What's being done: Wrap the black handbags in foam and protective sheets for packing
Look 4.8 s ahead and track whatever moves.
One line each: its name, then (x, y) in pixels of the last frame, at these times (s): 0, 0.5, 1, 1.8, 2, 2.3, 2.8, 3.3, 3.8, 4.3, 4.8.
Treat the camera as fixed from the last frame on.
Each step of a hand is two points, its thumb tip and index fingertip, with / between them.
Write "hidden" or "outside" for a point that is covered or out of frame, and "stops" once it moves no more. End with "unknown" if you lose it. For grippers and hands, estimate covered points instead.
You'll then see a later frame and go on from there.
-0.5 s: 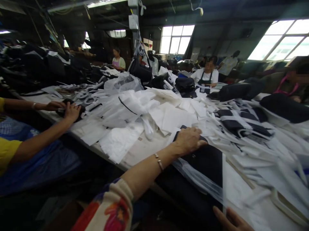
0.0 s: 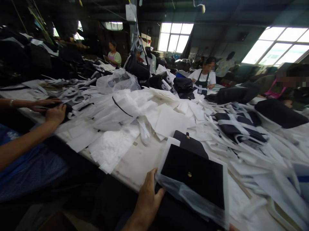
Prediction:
black handbag: (190, 180) (190, 171) (188, 173) (186, 175) (186, 174) (186, 172) (187, 174) (187, 173) (191, 173) (189, 172) (192, 174)
white foam edge strip: (162, 164) (160, 161) (158, 176) (163, 176) (165, 176) (166, 177) (165, 175) (164, 171) stops
left hand: (162, 188)/(159, 170) (174, 153)/(165, 137) (172, 145)/(170, 139) (150, 203)/(153, 210) (157, 201)/(156, 212) (156, 202)/(166, 194) (165, 201)/(158, 207) (170, 178)/(166, 166) (170, 178)/(166, 172) (175, 180)/(172, 155) (163, 190)/(163, 196)

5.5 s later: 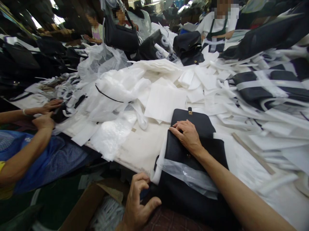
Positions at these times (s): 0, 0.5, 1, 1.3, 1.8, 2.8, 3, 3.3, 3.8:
black handbag: (192, 162) (192, 164) (192, 161) (193, 157) (192, 159) (193, 153) (191, 154) (191, 156) (191, 153)
white foam edge strip: (161, 157) (162, 155) (163, 151) (162, 147) (160, 145) (162, 142) (162, 142) (163, 141) hidden
left hand: (157, 197)/(150, 187) (165, 187)/(166, 189) (154, 177)/(153, 184) (153, 174)/(156, 171) (157, 166)/(150, 170) (188, 149)/(193, 129) (191, 153)/(197, 137) (193, 154)/(201, 143) (188, 150)/(201, 142)
right hand: (170, 129)/(175, 134) (170, 129)/(176, 135) (173, 128)/(175, 132) (174, 125)/(176, 129) (168, 132)/(172, 124) (188, 123)/(185, 120) (203, 115)/(203, 113) (195, 111)/(202, 107) (195, 129)/(195, 117)

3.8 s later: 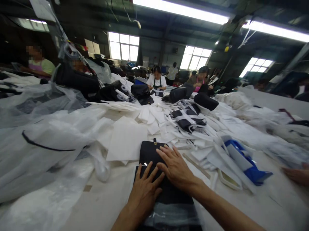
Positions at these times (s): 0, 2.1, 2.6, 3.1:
white foam edge strip: hidden (182, 121) (156, 163) (158, 162)
left hand: (159, 187)/(167, 173) (159, 184)/(167, 174) (164, 189)/(164, 172) (157, 181)/(161, 163)
right hand: (159, 161)/(157, 150) (188, 132)/(186, 129) (175, 159)/(167, 159) (169, 170)/(169, 168)

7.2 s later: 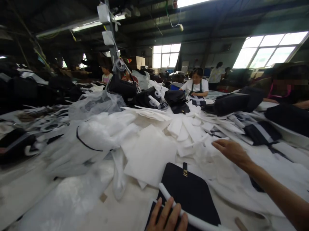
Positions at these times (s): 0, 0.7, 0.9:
white foam sheet: (151, 156) (157, 140) (169, 115)
right hand: (214, 144)/(213, 146) (165, 131)/(169, 129) (177, 116)/(178, 113)

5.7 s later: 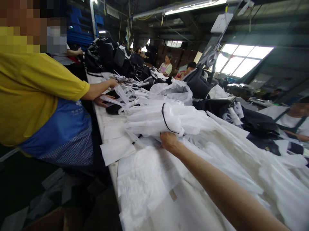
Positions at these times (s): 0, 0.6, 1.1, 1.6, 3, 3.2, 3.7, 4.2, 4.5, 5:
stack of pale blue protective sheets: hidden (166, 134) (193, 128) hidden hidden hidden hidden hidden hidden outside

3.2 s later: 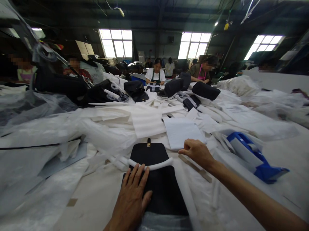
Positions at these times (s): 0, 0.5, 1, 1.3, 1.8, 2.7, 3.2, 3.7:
right hand: (180, 150)/(185, 150) (182, 148)/(181, 149) (183, 144)/(182, 146) (180, 138)/(182, 138) (176, 136)/(182, 138) (177, 144)/(182, 136) (180, 137)/(182, 137) (189, 145)/(187, 138)

